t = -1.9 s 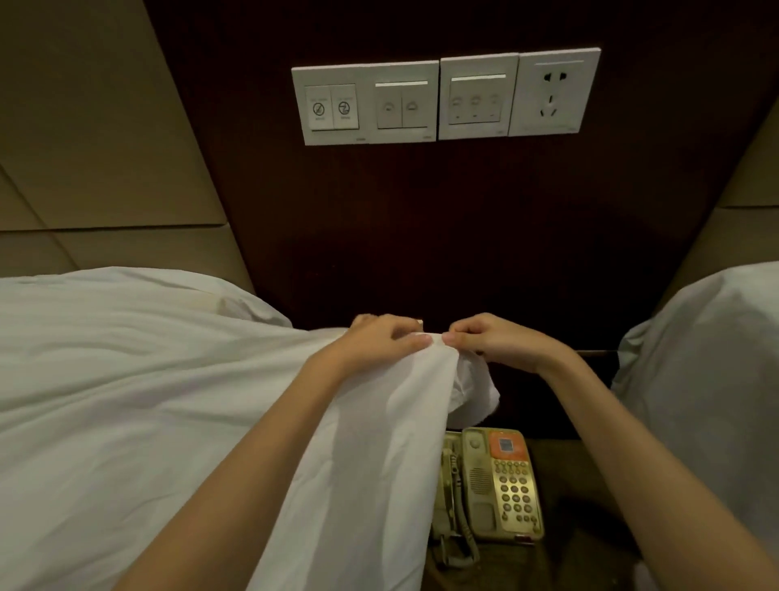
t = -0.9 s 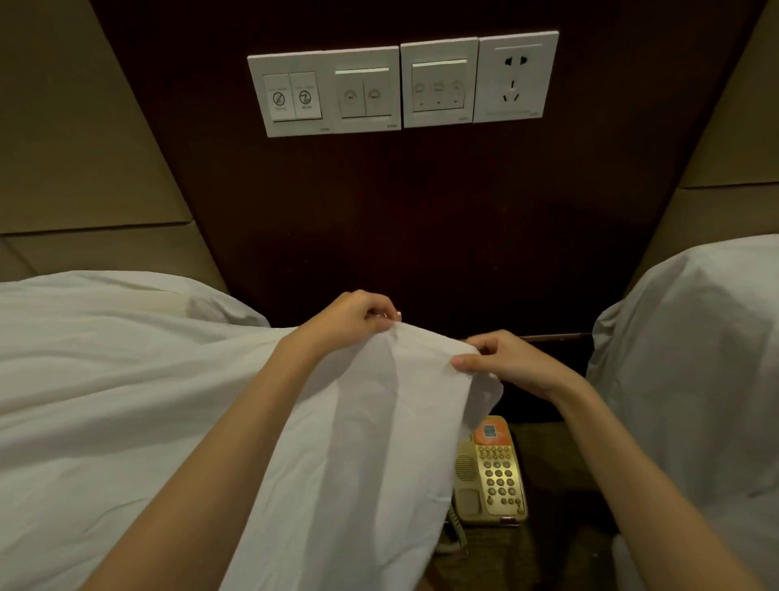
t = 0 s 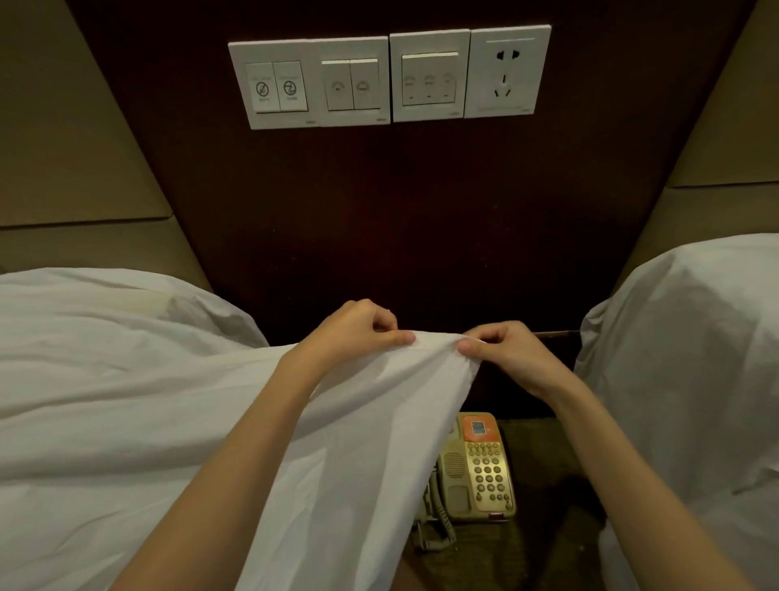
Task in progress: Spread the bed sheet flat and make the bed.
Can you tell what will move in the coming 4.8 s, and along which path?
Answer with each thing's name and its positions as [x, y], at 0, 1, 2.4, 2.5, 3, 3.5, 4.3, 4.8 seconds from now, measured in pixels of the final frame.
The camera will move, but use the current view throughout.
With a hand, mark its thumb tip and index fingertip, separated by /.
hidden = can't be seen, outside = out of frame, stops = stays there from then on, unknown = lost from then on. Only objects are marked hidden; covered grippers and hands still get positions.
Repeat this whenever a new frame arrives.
white bed sheet: [164, 445] [247, 420] hidden hidden hidden hidden hidden hidden
left hand: [415, 334]/[391, 350] [379, 288]/[367, 298] [494, 40]/[468, 107] [491, 48]/[463, 105] [471, 86]/[461, 95] [481, 105]/[462, 139] [495, 130]/[496, 161] [439, 208]/[475, 187]
right hand: [455, 345]/[451, 352] [461, 291]/[455, 298] [456, 3]/[456, 22] [456, 9]/[460, 36] [481, 35]/[480, 67] [439, 46]/[446, 65] [453, 70]/[456, 69] [450, 68]/[450, 81]

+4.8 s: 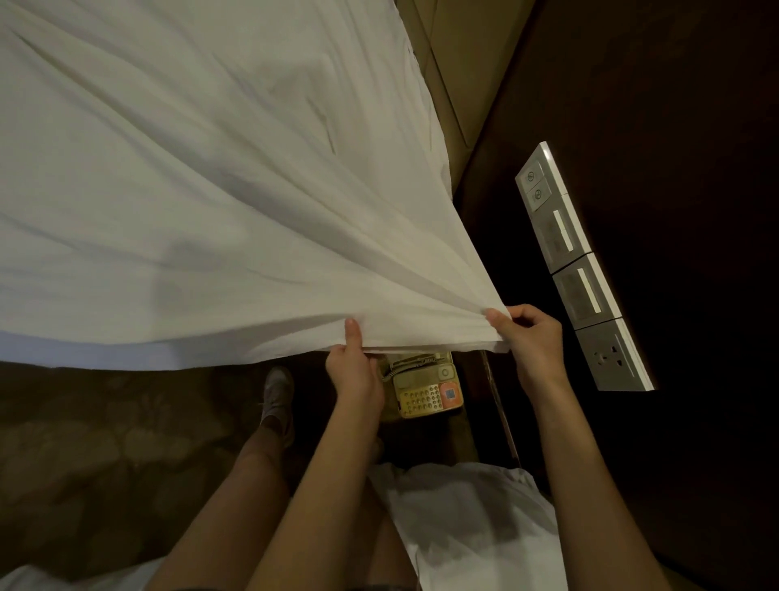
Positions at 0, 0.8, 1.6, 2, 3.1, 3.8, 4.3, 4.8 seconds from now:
white bed sheet: [195, 207] [172, 174] [265, 81] [320, 163] [187, 203] [184, 206] [98, 176] outside
left hand: [354, 322]/[365, 333] [408, 257]/[419, 254] [409, 204]/[391, 201] [491, 151]/[479, 150] [440, 342]/[440, 341] [315, 311]/[335, 311] [236, 290]/[246, 293] [153, 270]/[180, 274]
right hand: [487, 312]/[492, 314] [499, 312]/[500, 318] [496, 315]/[497, 315] [505, 306]/[502, 307] [495, 305]/[494, 304] [507, 314]/[507, 312] [485, 320]/[495, 301] [194, 302]/[188, 279]

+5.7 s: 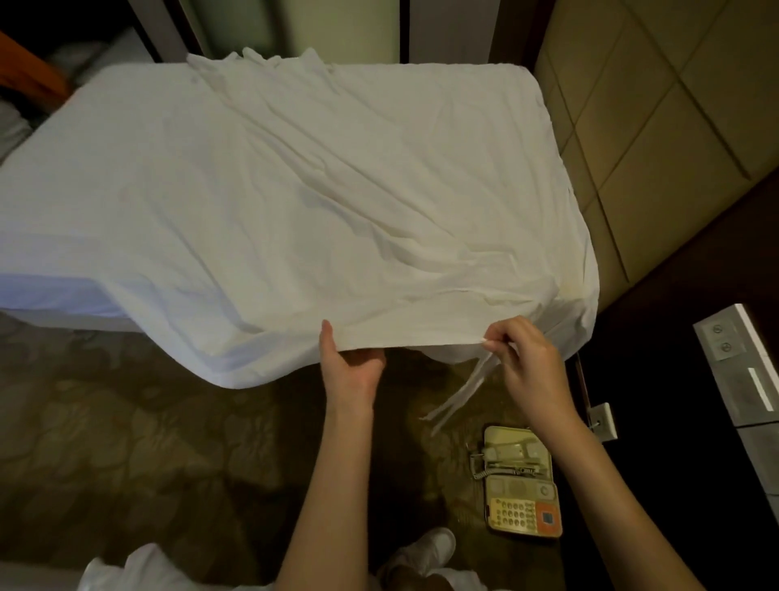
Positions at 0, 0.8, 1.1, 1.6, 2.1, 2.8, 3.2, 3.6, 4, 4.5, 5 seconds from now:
white bed sheet: [310, 232] [265, 218] [234, 207] [219, 201] [196, 188] [176, 172] [178, 168] [157, 180] [152, 182] [145, 187] [101, 185]
left hand: [337, 311]/[346, 312] [322, 283]/[339, 295] [302, 263]/[308, 292] [197, 249]/[217, 252] [144, 239]/[167, 246] [128, 232]/[142, 229] [93, 220]/[121, 231] [79, 220]/[90, 228] [55, 235]/[86, 243] [27, 236]/[50, 239] outside
right hand: [484, 340]/[483, 343] [324, 326]/[329, 300] [316, 298]/[312, 291] [331, 318]/[326, 318] [158, 292]/[179, 266] [148, 256]/[138, 254] [174, 248]/[166, 245] [78, 267]/[102, 250] [72, 258]/[75, 244] [81, 251]/[69, 242] [74, 266]/[62, 256]

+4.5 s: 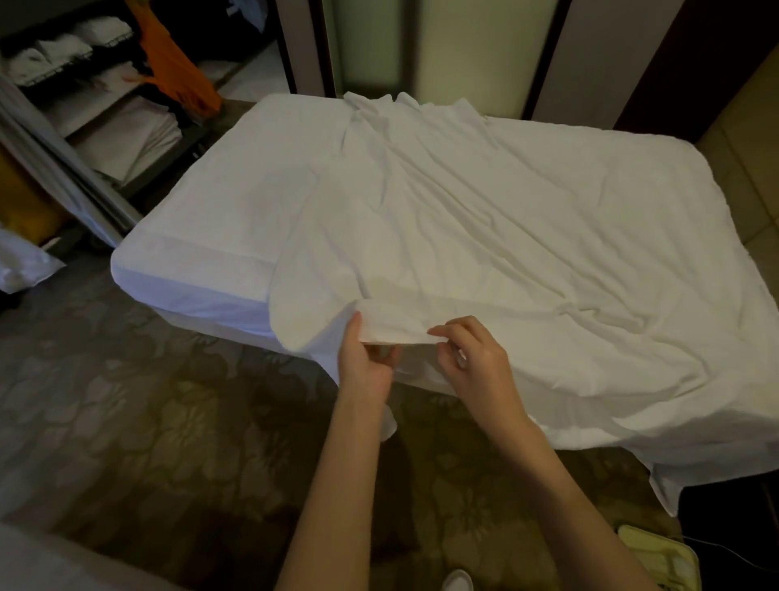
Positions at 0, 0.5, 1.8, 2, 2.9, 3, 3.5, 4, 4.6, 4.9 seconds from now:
white bed sheet: [456, 268] [430, 270] [235, 251] [196, 250] [193, 284] [201, 293] [276, 303] [443, 245] stops
left hand: [367, 311]/[375, 312] [230, 258]/[219, 269] [58, 271]/[44, 256] [59, 289]/[45, 270] [48, 361]/[65, 360] [64, 377]/[78, 375] [127, 437]/[132, 438] [84, 318]/[88, 299] [33, 159]/[42, 143] [59, 108]/[70, 94]
right hand: [441, 344]/[431, 333] [448, 364]/[437, 352] [134, 340]/[155, 310] [104, 336]/[96, 308] [106, 370]/[105, 363] [115, 387]/[113, 380] [141, 411]/[176, 381] [131, 330]/[152, 301] [71, 181]/[99, 167] [98, 126]/[120, 119]

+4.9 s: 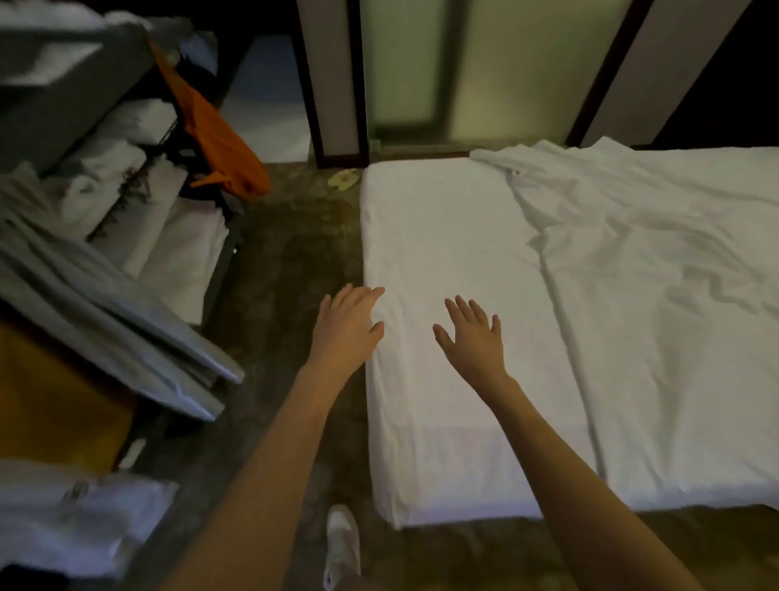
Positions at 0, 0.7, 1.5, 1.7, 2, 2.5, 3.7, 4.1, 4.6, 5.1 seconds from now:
white bed sheet: [676, 317] [676, 317] [676, 317] [676, 317] [676, 317] [612, 286] [632, 288] [632, 288] [610, 264] [689, 181]
left hand: [383, 315]/[379, 281] [331, 74]/[340, 62] [450, 42]/[464, 41] [469, 61]/[482, 63] [484, 109]/[495, 115] [507, 157]/[516, 160] [566, 82]/[568, 90] [633, 117]/[633, 124] [631, 155]/[628, 157] [745, 83]/[739, 86]
right hand: [437, 323]/[449, 297] [365, 94]/[384, 87] [459, 70]/[475, 74] [468, 89]/[482, 96] [477, 123]/[485, 134] [486, 155]/[488, 165] [531, 86]/[527, 94] [610, 113]/[609, 122] [608, 153]/[608, 152] [708, 101]/[713, 109]

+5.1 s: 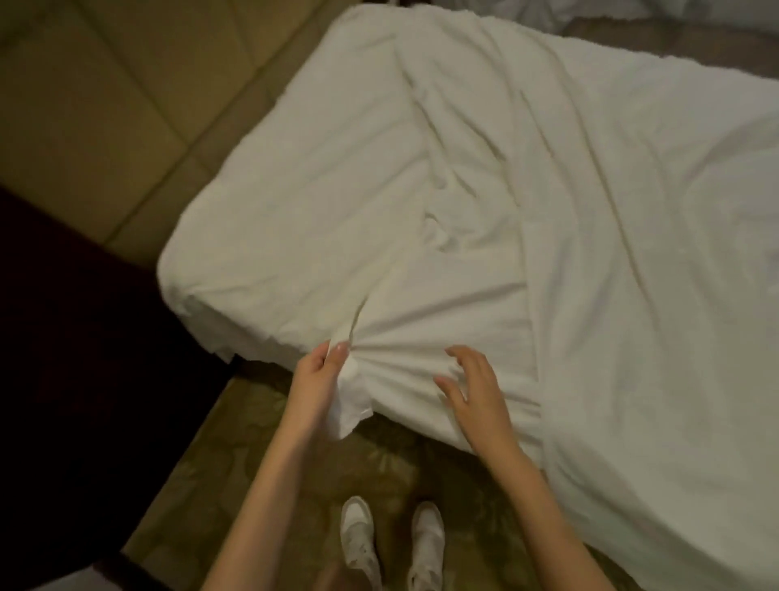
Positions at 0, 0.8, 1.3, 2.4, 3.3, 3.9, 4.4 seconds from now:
white bed sheet: [584, 268] [284, 224] [236, 248] [328, 148] [337, 103] [348, 84] [344, 92]
left hand: [348, 344]/[363, 350] [55, 317]/[66, 333] [55, 356]/[73, 358] [244, 195]/[243, 199] [269, 139]/[272, 141] [273, 118]/[277, 126] [271, 125]/[274, 132]
right hand: [436, 375]/[443, 350] [107, 286]/[116, 262] [97, 293]/[106, 294] [272, 175]/[266, 172] [299, 125]/[297, 128] [307, 106]/[303, 104] [302, 102]/[296, 86]

